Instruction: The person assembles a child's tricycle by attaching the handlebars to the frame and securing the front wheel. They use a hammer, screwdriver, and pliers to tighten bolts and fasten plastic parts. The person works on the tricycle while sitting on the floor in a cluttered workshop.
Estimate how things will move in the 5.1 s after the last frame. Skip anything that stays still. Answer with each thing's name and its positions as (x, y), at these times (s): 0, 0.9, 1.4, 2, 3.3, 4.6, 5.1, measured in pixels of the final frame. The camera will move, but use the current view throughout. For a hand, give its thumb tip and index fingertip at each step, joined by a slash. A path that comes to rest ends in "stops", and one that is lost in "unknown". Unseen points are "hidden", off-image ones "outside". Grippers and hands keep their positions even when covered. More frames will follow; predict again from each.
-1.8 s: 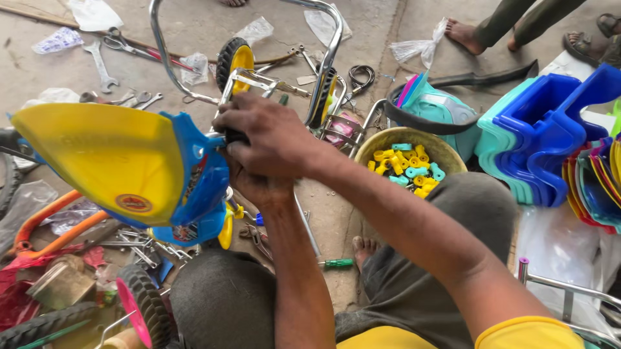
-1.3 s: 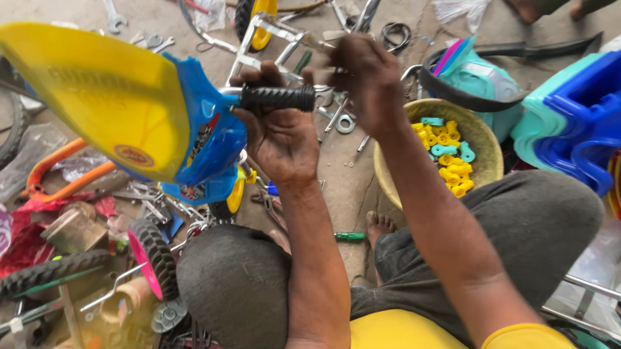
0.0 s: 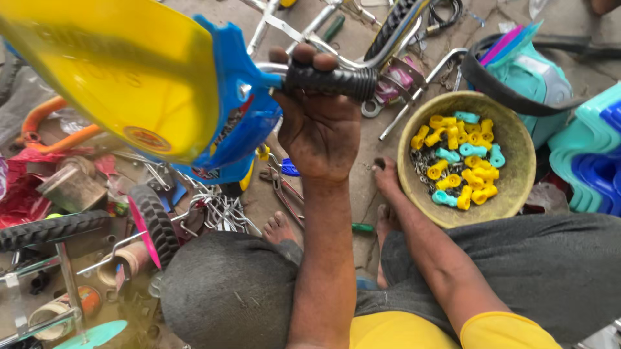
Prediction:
blue and yellow child's tricycle: (199, 102) (195, 119) (190, 129) (182, 130) (147, 156) (140, 160) (133, 166)
left hand: (275, 104)/(280, 71) (270, 116)/(274, 86) (265, 125)/(271, 88) (257, 129)/(263, 94) (251, 138)/(252, 105) (264, 143)/(271, 123) (249, 141)/(260, 121)
right hand: (331, 86)/(327, 77) (322, 97)/(321, 91) (321, 107)/(320, 96) (314, 114)/(310, 100) (241, 171)/(218, 149) (225, 193)/(192, 180) (206, 184)/(193, 181)

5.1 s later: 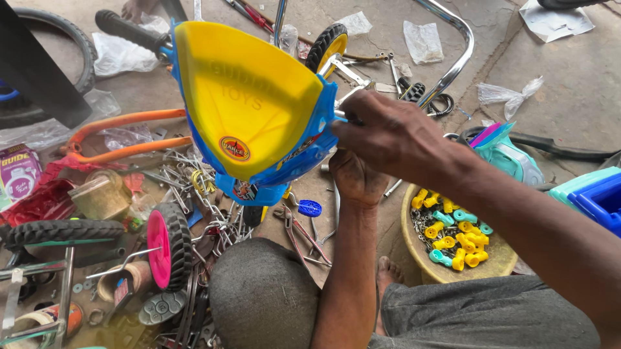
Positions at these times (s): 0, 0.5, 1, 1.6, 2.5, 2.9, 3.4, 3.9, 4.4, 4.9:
blue and yellow child's tricycle: (274, 128) (273, 129) (270, 126) (274, 128) (288, 157) (330, 135) (314, 142) (303, 138) (301, 152) (282, 149)
left hand: (345, 132)/(359, 117) (343, 132)/(363, 113) (342, 135)/(361, 114) (342, 134)/(359, 115) (270, 192)/(240, 187) (306, 197)/(293, 183) (304, 183)/(287, 176) (296, 177)/(274, 178) (292, 181)/(265, 178) (266, 210)/(258, 208)
right hand: (339, 138)/(335, 132) (350, 144)/(349, 135) (339, 148)/(344, 135) (336, 136)/(343, 124) (281, 195)/(281, 187) (296, 197)/(296, 188) (310, 197)/(311, 184) (350, 199)/(349, 193) (363, 200)/(358, 191) (320, 197)/(319, 195)

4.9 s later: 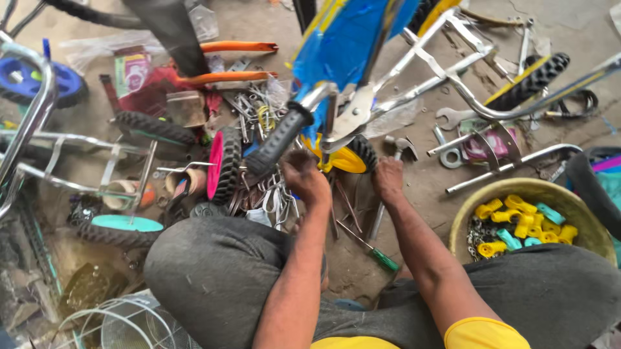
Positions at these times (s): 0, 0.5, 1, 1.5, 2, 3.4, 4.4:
blue and yellow child's tricycle: (335, 87) (336, 103) (336, 103) (336, 103) (336, 103) (330, 99) (323, 88)
left hand: (307, 156)/(302, 151) (376, 171)/(368, 162) (383, 188)/(380, 180) (378, 191)/(374, 182) (361, 176)/(359, 169) (312, 141)/(303, 126) (311, 147)/(313, 134)
right hand: (375, 165)/(376, 162) (372, 173)/(370, 167) (373, 187)/(371, 180) (383, 179)/(382, 182) (410, 152)/(410, 149) (331, 147)/(329, 138) (329, 152)/(329, 144)

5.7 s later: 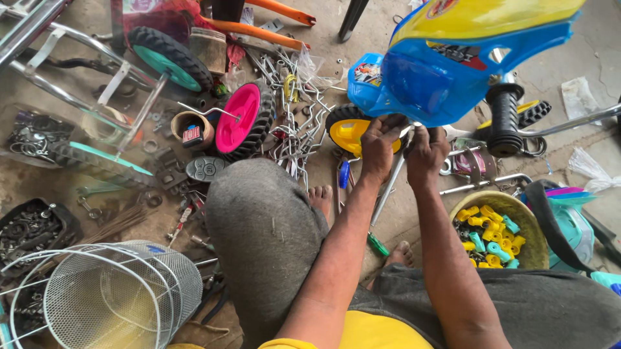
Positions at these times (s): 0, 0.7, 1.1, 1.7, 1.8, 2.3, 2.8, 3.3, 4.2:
blue and yellow child's tricycle: (441, 78) (528, 65) (587, 98) (591, 107) (593, 105) (548, 91) (419, 92) (382, 80) (387, 81)
steel claw hammer: (390, 186) (390, 186) (390, 186) (390, 186) (390, 186) (390, 186) (390, 186) (421, 173) (411, 189)
left hand: (402, 120)/(401, 100) (487, 110)/(488, 105) (560, 147)/(561, 129) (569, 148)/(564, 136) (570, 148)/(565, 135) (510, 138)/(503, 125) (422, 118)/(413, 119) (399, 114)/(396, 111) (385, 112)/(393, 111)
right hand: (420, 118)/(414, 123) (530, 119)/(522, 117) (603, 143)/(591, 144) (607, 154)/(593, 152) (604, 157)/(599, 151) (559, 132)/(546, 140) (387, 182)/(393, 175) (395, 183)/(399, 181) (412, 179)/(407, 178)

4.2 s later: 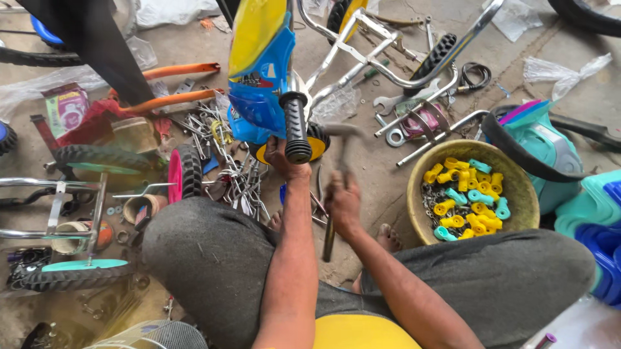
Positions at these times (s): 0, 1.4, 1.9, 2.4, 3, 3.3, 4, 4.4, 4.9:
blue and yellow child's tricycle: (277, 92) (281, 81) (283, 74) (274, 83) (272, 92) (270, 90) (273, 72) (284, 73) (308, 83)
steel claw hammer: (338, 179) (337, 200) (346, 179) stops
left hand: (272, 125)/(280, 120) (285, 140)/(258, 131) (276, 135)/(271, 126) (268, 127)/(262, 121) (260, 130)/(256, 121) (266, 138)/(259, 125) (288, 130)/(261, 113) (299, 145)/(284, 134) (299, 148)/(297, 140)
right hand: (334, 169)/(334, 169) (337, 160)/(341, 158) (289, 130)/(284, 131) (284, 130)/(281, 133) (276, 128)/(271, 135) (275, 129)/(271, 135) (288, 125)/(278, 126) (302, 148)/(311, 126) (304, 143)/(317, 128)

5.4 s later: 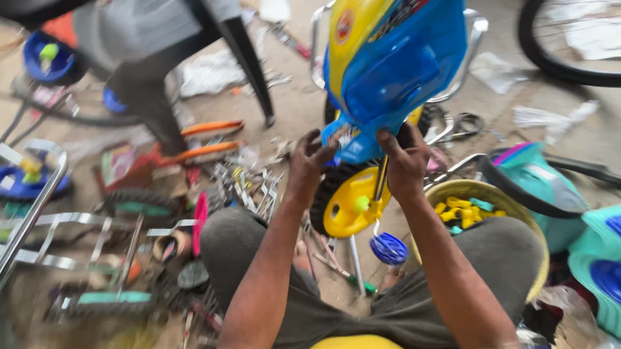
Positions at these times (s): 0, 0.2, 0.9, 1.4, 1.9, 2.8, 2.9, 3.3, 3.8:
blue and yellow child's tricycle: (383, 92) (405, 98) (419, 101) (428, 109) (431, 116) (444, 124) (444, 125) (433, 122) (432, 123)
left hand: (332, 146)/(319, 132) (370, 147)/(366, 127) (382, 167)/(389, 158) (401, 166)/(396, 153) (411, 167)/(404, 153) (426, 175)/(420, 166) (428, 177)/(422, 168) (417, 171)/(418, 162) (416, 178)/(415, 169)
right hand: (381, 136)/(384, 128) (413, 145)/(411, 134) (438, 142)/(428, 131) (447, 148)/(435, 144) (447, 151)/(437, 147) (458, 157)/(448, 159) (455, 161)/(447, 158) (424, 162)/(431, 153) (404, 155)/(426, 153)

